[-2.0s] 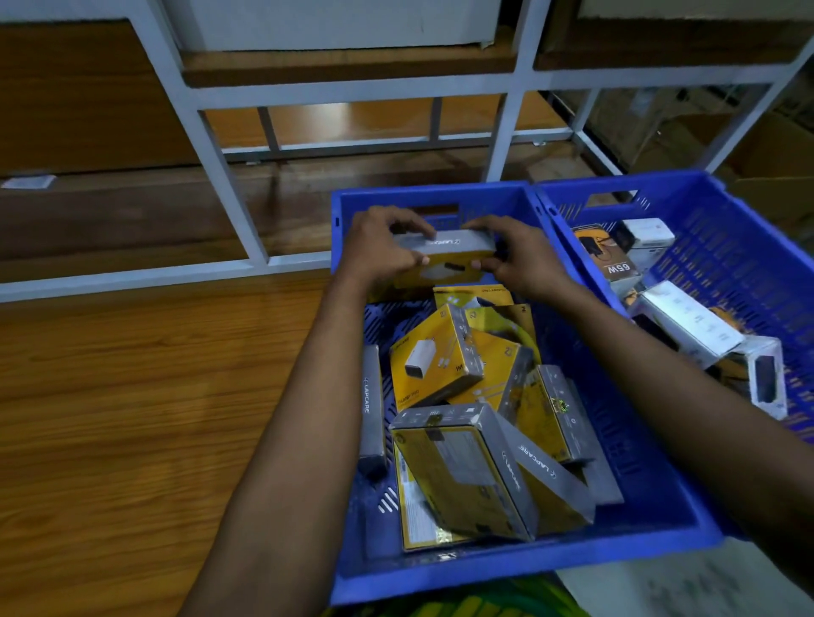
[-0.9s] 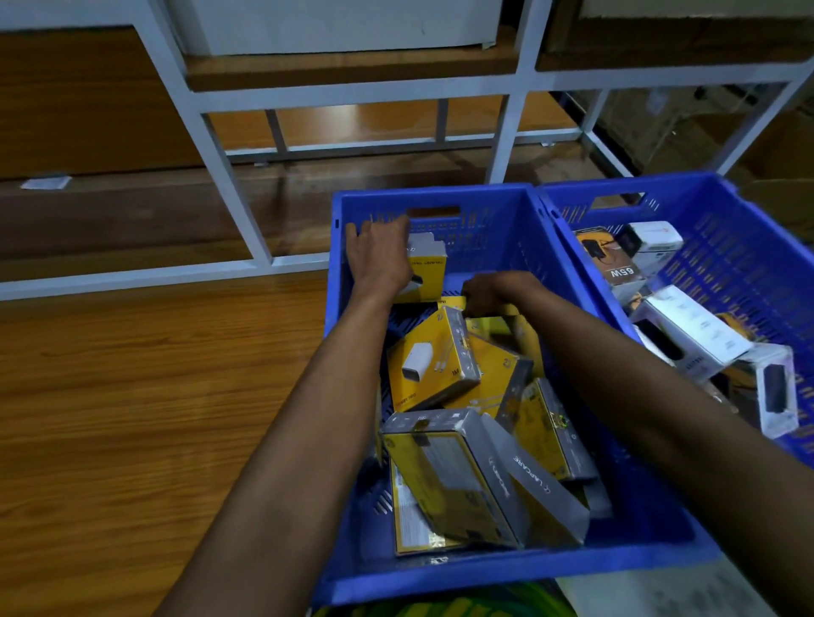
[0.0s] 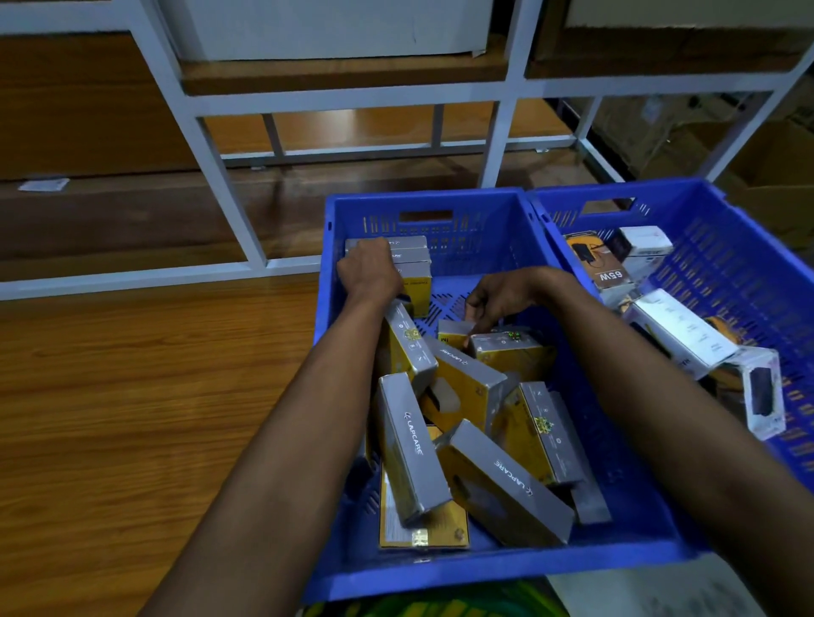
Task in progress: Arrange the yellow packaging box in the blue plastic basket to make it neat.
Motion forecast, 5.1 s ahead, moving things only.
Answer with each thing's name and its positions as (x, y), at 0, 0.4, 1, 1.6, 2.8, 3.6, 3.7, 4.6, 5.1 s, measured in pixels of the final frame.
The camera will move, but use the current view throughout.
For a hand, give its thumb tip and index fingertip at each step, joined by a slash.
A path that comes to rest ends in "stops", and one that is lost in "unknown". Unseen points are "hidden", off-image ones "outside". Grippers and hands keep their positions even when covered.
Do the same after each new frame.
yellow and grey Lapcare box: (458, 333) (461, 332) (408, 263) (413, 264) (405, 293) (392, 290) (388, 290) (377, 303) (377, 303)
yellow and grey Lapcare box: (511, 354) (511, 354) (511, 354) (511, 354) (511, 354) (511, 354) (511, 354) (511, 354) (474, 369)
left hand: (390, 281)/(379, 256) (412, 299)/(391, 291) (409, 250)/(391, 236) (406, 271)/(397, 236) (401, 310)/(393, 280) (399, 309)/(410, 248) (401, 310)/(409, 248) (402, 307)/(416, 253) (412, 285)/(410, 277)
right hand: (474, 332)/(475, 330) (481, 342)/(466, 331) (437, 272)/(439, 243) (437, 279)/(443, 249) (440, 282)/(445, 269) (451, 208)/(427, 239) (442, 211)/(422, 244) (465, 306)/(459, 295) (474, 350)/(449, 327)

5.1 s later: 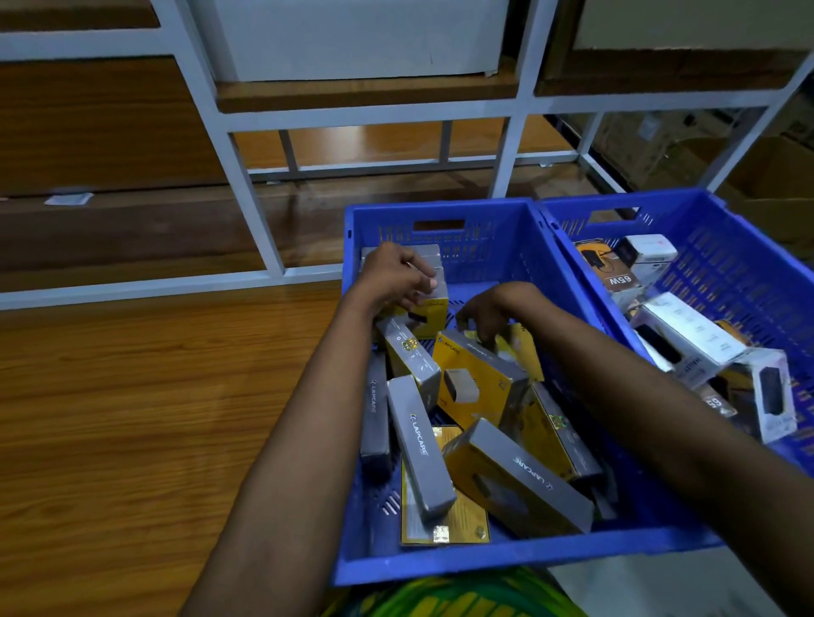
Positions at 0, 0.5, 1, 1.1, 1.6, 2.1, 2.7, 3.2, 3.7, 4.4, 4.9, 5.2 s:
yellow and grey Lapcare box: (509, 350) (465, 294) (431, 320) (429, 324) (420, 316) (399, 335) stops
yellow and grey Lapcare box: (410, 359) (410, 359) (410, 359) (410, 359) (410, 359) (410, 359) (421, 352) (451, 275) (425, 262) (428, 269) (421, 249) (414, 245)
yellow and grey Lapcare box: (420, 444) (420, 444) (420, 444) (420, 444) (420, 444) (420, 444) (420, 444) (420, 444) (420, 444) (425, 460) (460, 406) (520, 299)
left hand: (429, 289)/(427, 281) (455, 281)/(443, 266) (419, 312)/(419, 288) (410, 310)/(406, 283) (430, 293)/(432, 273) (423, 315)/(437, 264) (425, 247)/(417, 245) (440, 239)/(433, 246) (413, 235)/(413, 222) (418, 243)/(419, 224) (407, 227)/(406, 215) (400, 223)/(399, 211)
right hand: (488, 352)/(463, 332) (478, 284)/(487, 255) (446, 324)/(456, 290) (442, 328)/(449, 290) (458, 322)/(463, 294) (474, 363)/(479, 344) (401, 350)/(423, 335) (468, 239)/(462, 230) (442, 369)/(459, 387) (367, 398)/(390, 389) (462, 348)/(442, 335) (519, 244)/(508, 242)

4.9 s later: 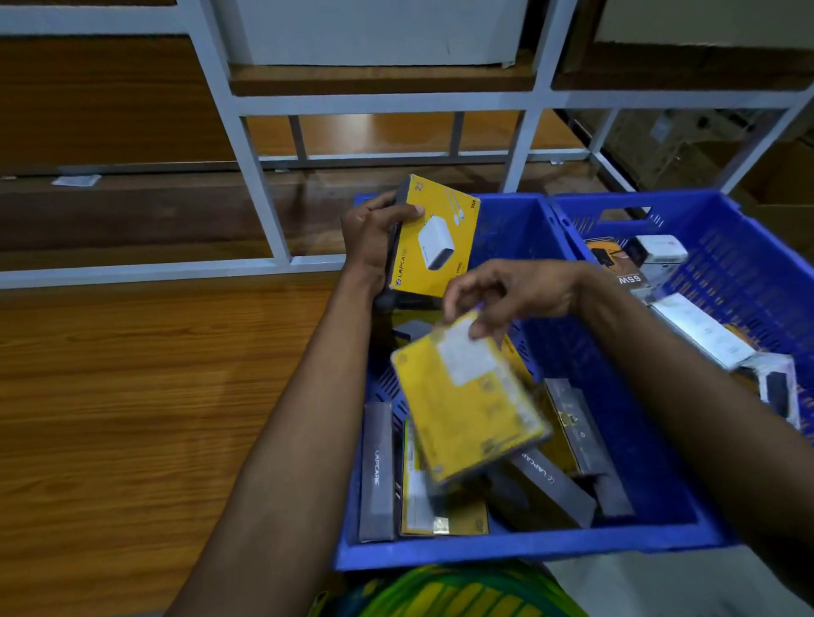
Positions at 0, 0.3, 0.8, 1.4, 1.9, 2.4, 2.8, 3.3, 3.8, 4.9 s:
yellow and grey Lapcare box: (434, 239) (426, 235) (431, 249) (429, 336) (433, 348) (440, 366) stops
yellow and grey Lapcare box: (468, 397) (529, 293) (489, 284) stops
yellow and grey Lapcare box: (537, 486) (537, 486) (537, 486) (537, 486) (537, 486) (537, 486) (537, 486) (503, 424) (527, 215) (497, 266)
yellow and grey Lapcare box: (443, 494) (443, 494) (443, 494) (443, 494) (443, 494) (443, 494) (443, 494) (443, 494) (450, 475) (470, 420)
yellow and grey Lapcare box: (376, 471) (376, 471) (376, 471) (383, 474) (434, 349) (518, 234) (518, 295) (531, 298) stops
left hand: (418, 218)/(417, 205) (411, 214)/(410, 201) (422, 229)/(422, 210) (437, 326)/(424, 308) (475, 240)/(452, 276) (492, 244)/(492, 194) (488, 292)/(503, 284) (458, 338)/(468, 350) (483, 443)/(468, 386) (489, 396)/(465, 363)
right hand: (470, 340)/(450, 327) (530, 239)/(519, 237) (423, 397)/(414, 374) (413, 445)/(369, 408) (466, 333)/(455, 296) (523, 263)/(560, 244) (493, 314)/(521, 296) (504, 372)/(497, 358) (549, 204)/(570, 201) (500, 317)/(516, 260)

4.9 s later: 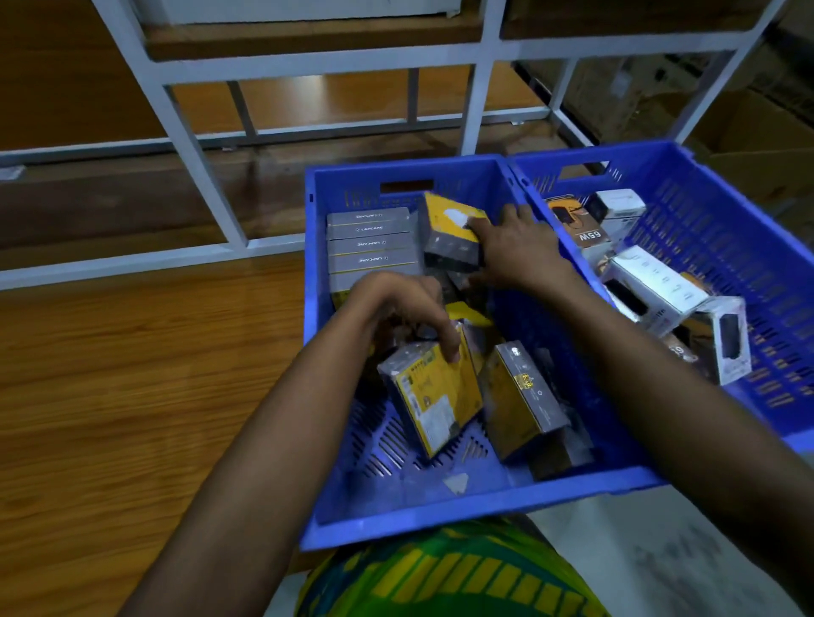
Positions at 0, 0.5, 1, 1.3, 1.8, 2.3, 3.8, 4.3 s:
yellow and grey Lapcare box: (385, 336) (385, 336) (385, 336) (376, 332) (376, 313) (379, 308) (393, 311) (389, 316)
yellow and grey Lapcare box: (453, 230) (492, 240) stops
yellow and grey Lapcare box: (435, 388) (480, 280) (478, 332) stops
left hand: (456, 363)/(431, 333) (469, 259)/(438, 242) (433, 286)/(403, 263) (395, 341)/(376, 315) (393, 329)/(388, 292) (390, 310)/(386, 280) (398, 327)/(388, 286) (387, 307)/(388, 300)
right hand: (465, 283)/(477, 224) (503, 191)/(490, 184) (445, 239)/(435, 237) (416, 309)/(397, 274) (423, 304)/(413, 272) (429, 320)/(411, 273) (463, 360)/(442, 267) (474, 358)/(470, 311)

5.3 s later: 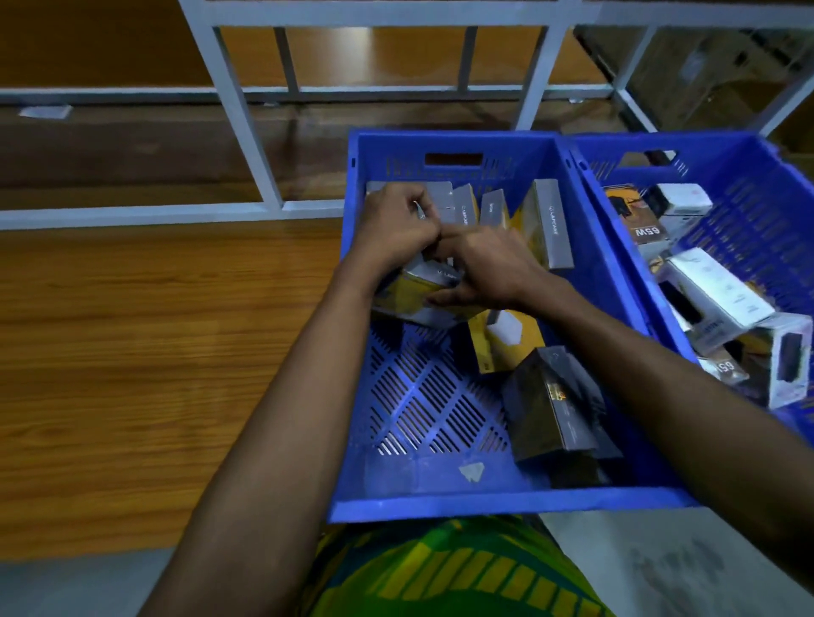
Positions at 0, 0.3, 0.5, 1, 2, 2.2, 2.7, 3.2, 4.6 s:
yellow and grey Lapcare box: (504, 335) (504, 335) (504, 335) (492, 330) (514, 192) (486, 210) (454, 316) (430, 331) (499, 395)
yellow and grey Lapcare box: (420, 290) (410, 302) (412, 305) (423, 305) stops
yellow and grey Lapcare box: (548, 405) (548, 405) (548, 405) (548, 405) (548, 405) (548, 405) (548, 405) (548, 405) (502, 351)
left hand: (430, 226)/(436, 224) (426, 257)/(408, 254) (417, 269)/(409, 261) (428, 317)/(427, 300) (491, 227)/(475, 188) (468, 237)/(452, 189) (417, 304)/(441, 276) (404, 267)/(405, 251) (397, 320)/(391, 274)
right hand: (424, 299)/(425, 256) (427, 329)/(431, 298) (403, 305)/(439, 246) (457, 350)/(503, 308) (488, 200)/(508, 167) (465, 198)/(478, 187) (466, 321)/(470, 281) (433, 345)/(456, 304) (478, 320)/(474, 297)

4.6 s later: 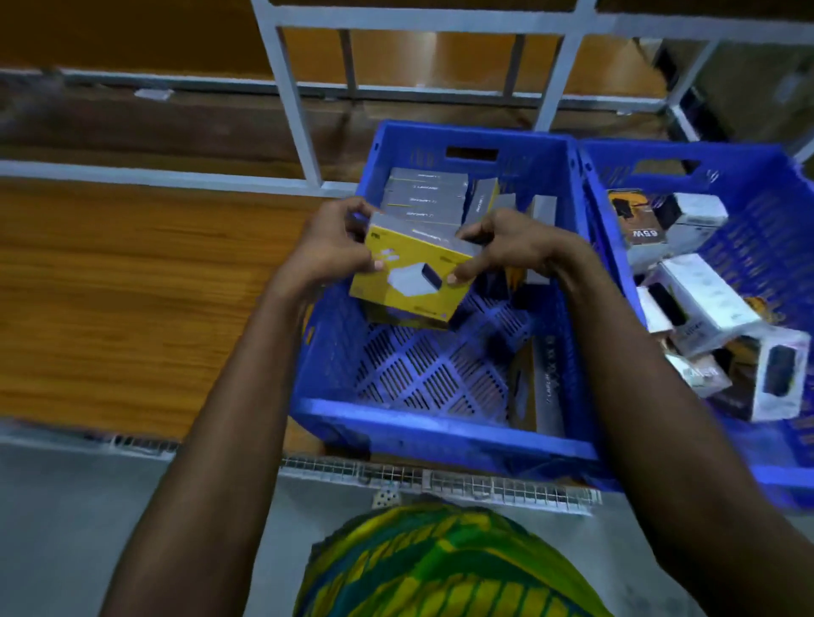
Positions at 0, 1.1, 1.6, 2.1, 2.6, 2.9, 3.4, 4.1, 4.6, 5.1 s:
yellow and grey Lapcare box: (541, 219) (541, 219) (541, 219) (541, 219) (541, 219) (541, 219) (540, 224) (505, 241) (401, 343) (399, 352)
yellow and grey Lapcare box: (413, 270) (418, 327) (386, 337) stops
yellow and grey Lapcare box: (537, 388) (537, 388) (537, 384) (457, 347) (408, 334) (413, 341) (405, 340) (393, 342) stops
left hand: (381, 274)/(380, 233) (388, 304)/(399, 285) (440, 372)/(418, 347) (461, 327)/(471, 273) (386, 321)/(387, 284) (413, 332)/(403, 301) (400, 332)/(398, 318) (407, 257)/(390, 252) (375, 338)/(396, 303) (377, 310)/(391, 304)
right hand: (451, 283)/(456, 267) (430, 340)/(445, 272) (490, 372)/(510, 327) (459, 336)/(463, 275) (451, 351)/(441, 302) (442, 345)/(439, 319) (483, 256)/(537, 229) (510, 205)/(532, 181) (446, 346)/(454, 322) (435, 370)/(436, 357)

